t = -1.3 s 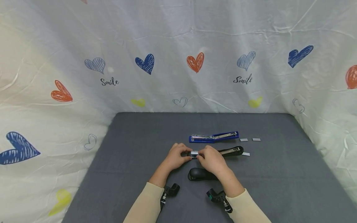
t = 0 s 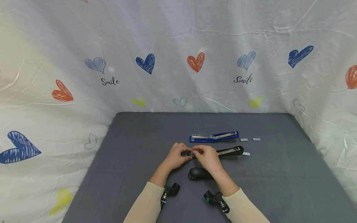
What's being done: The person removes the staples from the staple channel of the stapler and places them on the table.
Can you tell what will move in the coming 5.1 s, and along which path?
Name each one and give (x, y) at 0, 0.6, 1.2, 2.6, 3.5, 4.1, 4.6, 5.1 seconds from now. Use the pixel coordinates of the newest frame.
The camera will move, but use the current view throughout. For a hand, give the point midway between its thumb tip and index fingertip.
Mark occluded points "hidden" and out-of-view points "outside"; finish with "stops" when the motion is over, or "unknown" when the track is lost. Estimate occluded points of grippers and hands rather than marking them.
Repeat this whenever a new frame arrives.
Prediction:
silver staple strip: (193, 152) (194, 149) (201, 142) (246, 135) (256, 147) (257, 152) stops
right hand: (191, 150) (194, 148) (203, 142) (249, 134) (261, 145) (261, 152) (262, 150) (248, 136)

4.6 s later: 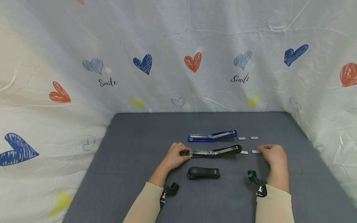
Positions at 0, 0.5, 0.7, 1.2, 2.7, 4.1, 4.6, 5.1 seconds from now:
black stapler: (204, 173) (204, 173) (204, 173) (196, 174) (209, 173) (216, 173) stops
left hand: (190, 153) (190, 153) (189, 152) (185, 151) (191, 176) stops
right hand: (260, 148) (245, 135) (229, 136) (190, 167) (208, 164) (233, 166) (210, 175) (205, 176)

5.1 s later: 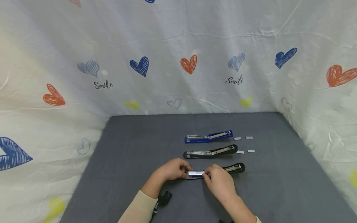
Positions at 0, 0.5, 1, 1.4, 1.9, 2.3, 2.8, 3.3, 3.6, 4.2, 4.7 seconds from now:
silver staple strip: (200, 173) (199, 172) (205, 168) (217, 163) (238, 158) (253, 161) (248, 169) (245, 171) stops
right hand: (203, 176) (201, 171) (207, 167) (220, 161) (241, 157) (256, 161) (249, 168) (246, 170) (246, 163) (226, 150) (207, 157)

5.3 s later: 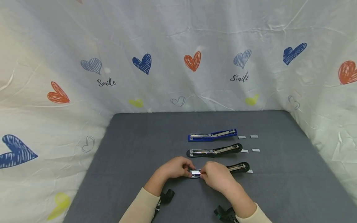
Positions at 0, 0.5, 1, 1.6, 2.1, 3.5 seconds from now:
silver staple strip: (195, 172) (195, 172) (194, 172) (196, 170) (213, 162) (261, 168)
right hand: (199, 177) (197, 175) (194, 172) (197, 169) (215, 161) (263, 167)

